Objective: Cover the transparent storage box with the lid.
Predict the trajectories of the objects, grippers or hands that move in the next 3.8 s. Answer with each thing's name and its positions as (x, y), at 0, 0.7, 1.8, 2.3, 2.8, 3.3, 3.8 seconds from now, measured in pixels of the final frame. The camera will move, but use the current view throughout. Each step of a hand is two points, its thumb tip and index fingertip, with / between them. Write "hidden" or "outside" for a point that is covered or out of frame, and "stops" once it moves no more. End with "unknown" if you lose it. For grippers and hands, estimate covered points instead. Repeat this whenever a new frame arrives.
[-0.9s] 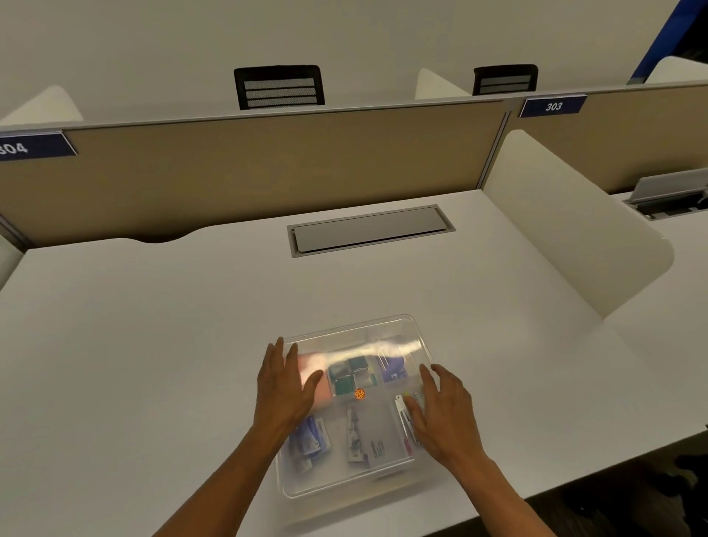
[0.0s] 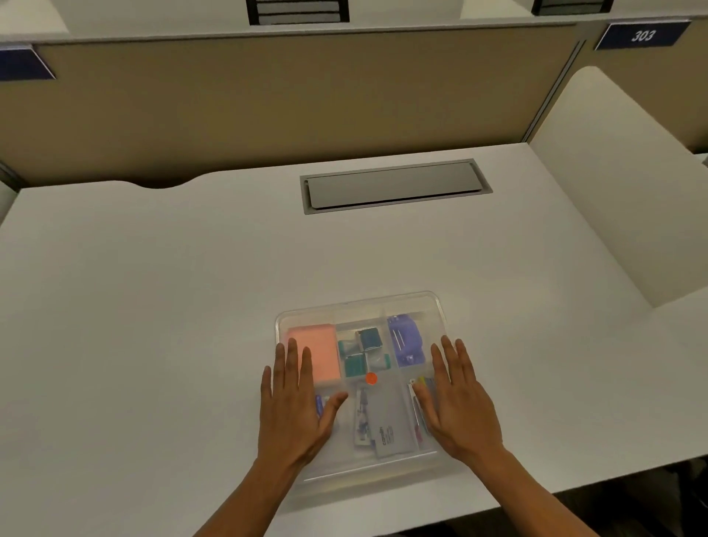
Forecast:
transparent storage box with lid: (364, 387) (365, 382) (362, 358) (353, 351) (356, 341) (366, 322) (368, 326)
left hand: (342, 392)/(305, 346) (345, 362)/(310, 331) (339, 327)/(306, 286) (343, 367)/(306, 326) (348, 368)/(306, 324) (352, 347)/(315, 305) (353, 350)/(310, 306)
right hand: (417, 383)/(436, 343) (411, 371)/(425, 337) (389, 332)/(410, 284) (392, 352)/(405, 310) (400, 349)/(416, 310) (400, 332)/(416, 296) (402, 332)/(414, 295)

